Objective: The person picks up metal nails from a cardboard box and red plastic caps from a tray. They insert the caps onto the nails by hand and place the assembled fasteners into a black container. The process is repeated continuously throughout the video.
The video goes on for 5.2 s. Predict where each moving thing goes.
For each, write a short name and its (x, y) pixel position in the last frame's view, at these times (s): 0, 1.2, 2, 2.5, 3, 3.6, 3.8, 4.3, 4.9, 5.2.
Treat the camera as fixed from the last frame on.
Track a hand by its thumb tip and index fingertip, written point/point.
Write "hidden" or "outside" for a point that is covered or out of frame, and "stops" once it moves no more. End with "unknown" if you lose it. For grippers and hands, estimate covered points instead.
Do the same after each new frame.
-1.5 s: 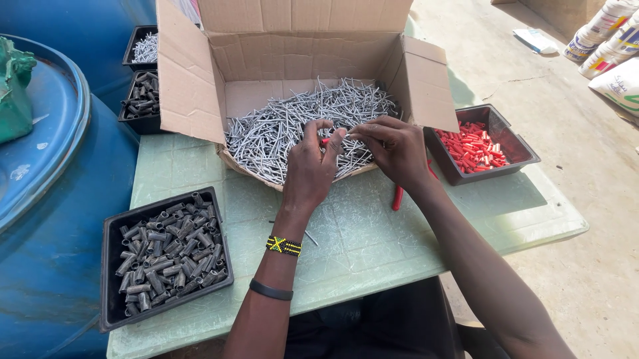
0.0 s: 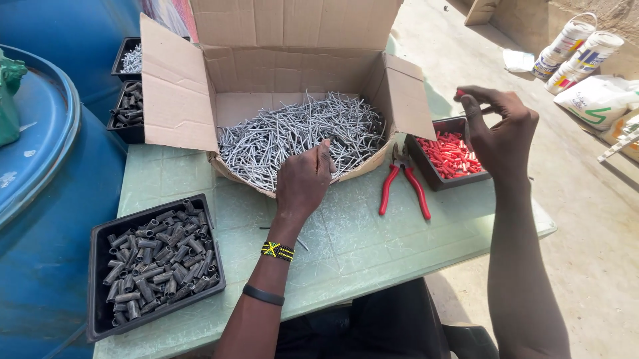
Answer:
small black plastic sleeve: hidden hidden hidden hidden hidden (311, 145) (312, 139) (217, 165) hidden hidden
left hand: (326, 144)/(333, 172) (294, 106)/(306, 110) (283, 133)/(296, 134) (286, 136)/(299, 138) (286, 138)/(299, 139) (291, 140)/(303, 142) (295, 143)/(305, 143) (300, 149)/(305, 149) (279, 148)/(285, 128) (284, 150)/(300, 138)
right hand: (463, 100)/(456, 95) (318, 164)/(313, 149) (318, 164)/(311, 160) (316, 185)/(311, 169) (316, 182)/(313, 165) (323, 152)/(318, 143) (320, 145)/(320, 135) (220, 177)/(212, 164) (331, 134)/(325, 129) (327, 160)/(324, 156)

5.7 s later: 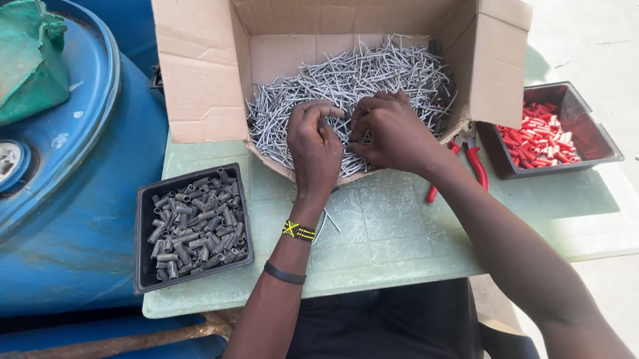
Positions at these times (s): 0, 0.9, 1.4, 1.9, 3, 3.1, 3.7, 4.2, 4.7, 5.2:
small black plastic sleeve: hidden (356, 105) (368, 95) (219, 221) hidden hidden hidden hidden hidden hidden
left hand: (319, 120)/(341, 116) (338, 112)/(349, 102) (351, 126)/(356, 122) (357, 125)/(359, 123) (358, 127)/(361, 124) (357, 128)/(363, 126) (402, 132)/(418, 113) (395, 140)/(413, 109) (393, 127)/(396, 127) (392, 145)/(388, 157)
right hand: (354, 148)/(356, 145) (362, 106)/(359, 98) (359, 101)/(365, 91) (227, 222)/(222, 222) (388, 76)/(381, 55) (420, 76)/(412, 50) (427, 118)/(426, 70) (430, 118)/(421, 77) (432, 96)/(420, 79) (427, 91)/(412, 86)

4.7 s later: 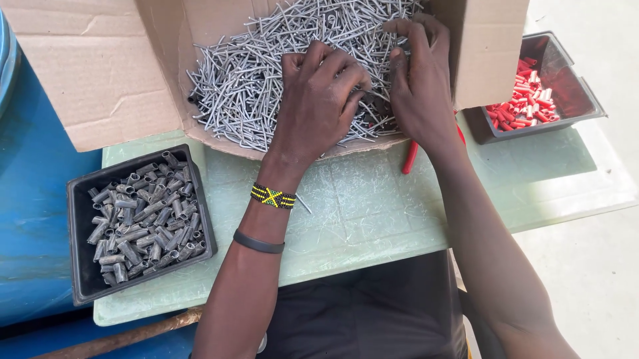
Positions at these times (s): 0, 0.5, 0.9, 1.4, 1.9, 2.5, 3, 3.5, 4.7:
left hand: (359, 91)/(363, 90) (360, 113)/(357, 126) (355, 110)/(363, 115) (354, 114)/(362, 125) (374, 122)/(369, 121) (366, 121)/(365, 117) (362, 119)/(366, 118) (354, 79)/(353, 69) (320, 70)/(315, 51)
right hand: (402, 51)/(388, 31) (396, 44)/(379, 40) (387, 48)/(377, 42) (387, 49)/(378, 44) (383, 51)/(377, 45) (377, 54)/(373, 47) (376, 56)/(374, 49) (383, 60)/(367, 46) (332, 107)/(325, 50)

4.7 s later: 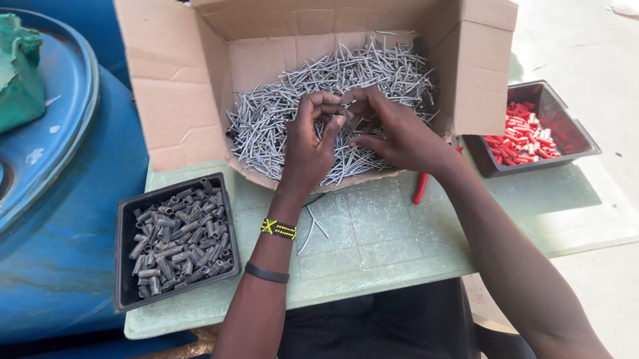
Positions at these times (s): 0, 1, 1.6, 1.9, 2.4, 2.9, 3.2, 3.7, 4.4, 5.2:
small red plastic cap: hidden hidden (351, 122) (352, 124) (352, 125) (352, 127) (355, 131) (356, 125) (358, 116) (372, 95)
left hand: (341, 114)/(337, 99) (347, 116)/(341, 108) (345, 118)/(332, 111) (345, 118)/(332, 114) (349, 121)/(338, 110) (346, 117)/(333, 113) (350, 120)/(337, 111) (355, 119)/(348, 110) (356, 118)/(352, 113) (361, 126)/(355, 108)
right hand: (350, 144)/(345, 98) (352, 133)/(354, 109) (351, 132)/(352, 110) (355, 134)/(352, 115) (353, 134)/(351, 115) (358, 127)/(350, 113) (353, 140)/(348, 115) (355, 134)/(356, 112) (363, 122)/(354, 111) (382, 102)/(378, 88)

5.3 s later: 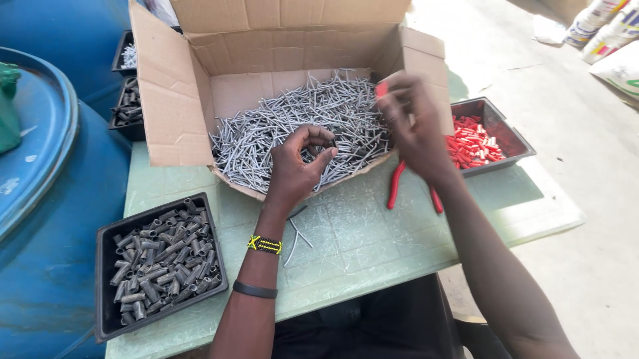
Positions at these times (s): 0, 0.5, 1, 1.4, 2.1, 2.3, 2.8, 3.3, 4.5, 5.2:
small black plastic sleeve: (327, 145) (333, 153) (322, 146) (327, 145) (171, 212) hidden hidden hidden hidden hidden
left hand: (336, 148)/(331, 136) (343, 159)/(339, 148) (338, 153)/(319, 135) (339, 151)/(324, 128) (335, 143)/(335, 133) (330, 155)/(328, 146) (321, 151)/(336, 147) (341, 142)/(340, 140) (345, 137)/(340, 135) (327, 120)/(324, 112)
right hand: (387, 100)/(388, 88) (528, 118)/(514, 102) (336, 155)/(330, 141) (339, 155)/(330, 141) (181, 215)/(166, 208) (253, 148)/(235, 146) (342, 120)/(330, 99) (363, 113)/(348, 98) (368, 96)/(359, 88) (346, 110)/(346, 115)

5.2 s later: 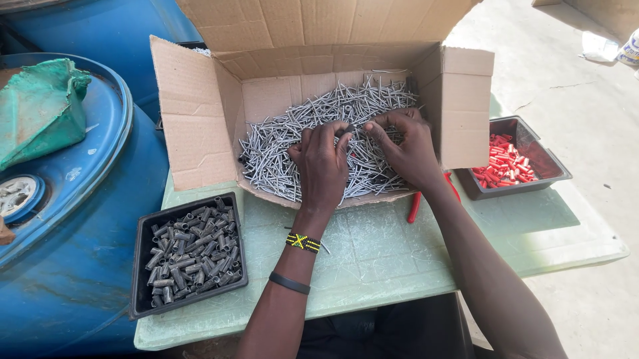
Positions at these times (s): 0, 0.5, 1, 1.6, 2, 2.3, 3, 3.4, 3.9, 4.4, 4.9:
small black plastic sleeve: (345, 130) (339, 125) (339, 125) (284, 165) (246, 194) (211, 219) hidden hidden hidden hidden hidden
left hand: (349, 133)/(346, 125) (335, 126)/(331, 119) (342, 130)/(339, 120) (351, 144)/(357, 136) (326, 150)/(341, 148) (349, 158)/(358, 156) (342, 153)/(349, 146) (331, 153)/(338, 146) (326, 154)/(332, 146) (327, 157)/(334, 150) (326, 159)/(335, 151)
right hand: (368, 124)/(367, 129) (356, 141)/(356, 134) (354, 142)/(353, 126) (374, 126)/(375, 118) (261, 227)/(256, 215) (223, 216)/(214, 221) (359, 127)/(350, 123) (358, 161)/(350, 150) (356, 159)/(365, 146) (360, 165)/(358, 148) (374, 134)/(376, 118)

